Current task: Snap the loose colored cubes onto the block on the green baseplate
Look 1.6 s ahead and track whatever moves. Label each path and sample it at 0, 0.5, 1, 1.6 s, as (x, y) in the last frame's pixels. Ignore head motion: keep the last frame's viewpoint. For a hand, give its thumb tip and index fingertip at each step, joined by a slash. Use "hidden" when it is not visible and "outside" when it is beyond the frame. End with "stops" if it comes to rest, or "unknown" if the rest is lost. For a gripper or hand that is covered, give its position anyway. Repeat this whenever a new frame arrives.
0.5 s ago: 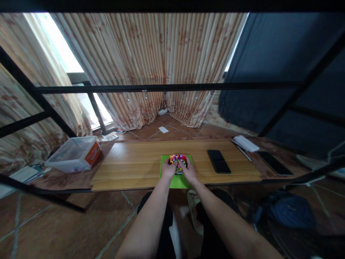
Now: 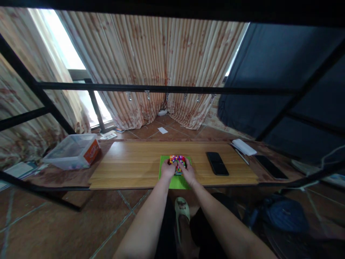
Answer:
right hand: (179, 163)/(181, 158) (182, 161)/(181, 158) (181, 160)/(180, 157) (191, 158)/(183, 155)

